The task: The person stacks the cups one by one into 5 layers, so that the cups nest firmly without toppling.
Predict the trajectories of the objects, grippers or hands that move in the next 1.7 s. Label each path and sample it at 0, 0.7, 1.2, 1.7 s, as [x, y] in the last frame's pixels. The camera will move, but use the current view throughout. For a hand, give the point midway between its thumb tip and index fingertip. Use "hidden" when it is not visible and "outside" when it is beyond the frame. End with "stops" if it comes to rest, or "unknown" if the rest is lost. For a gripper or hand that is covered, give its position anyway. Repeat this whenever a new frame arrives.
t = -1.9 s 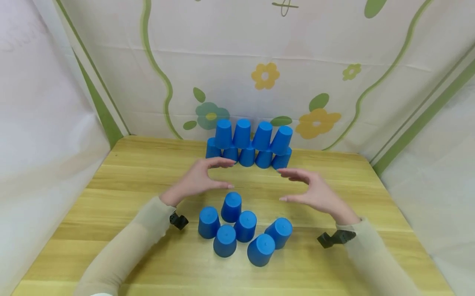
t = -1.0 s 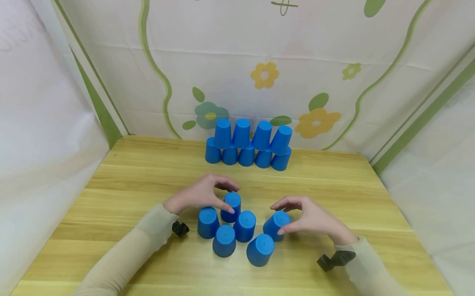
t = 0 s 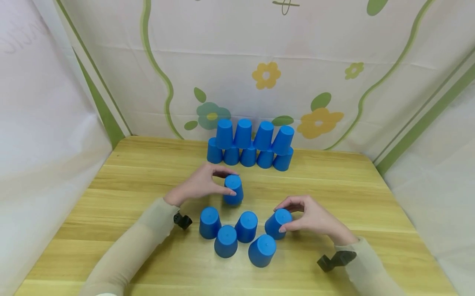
blue plastic cup: [233, 190] [234, 148] [237, 119] [235, 111]
left hand: [236, 185] [237, 141] [239, 108] [238, 99]

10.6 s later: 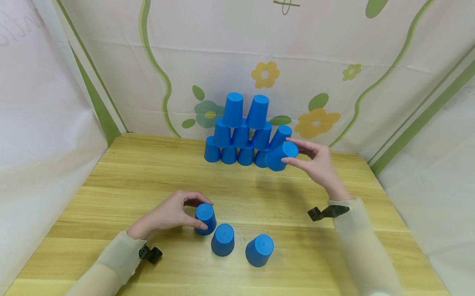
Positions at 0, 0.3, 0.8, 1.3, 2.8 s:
blue plastic cup: [281, 156] [288, 134] [291, 113] [284, 116] [282, 117]
blue plastic cup: [205, 219] [205, 219] [205, 218] [205, 219] [207, 162]
left hand: [207, 217] [207, 217] [207, 217] [207, 217] [208, 160]
right hand: [288, 150] [296, 127] [298, 103] [288, 104] [286, 110]

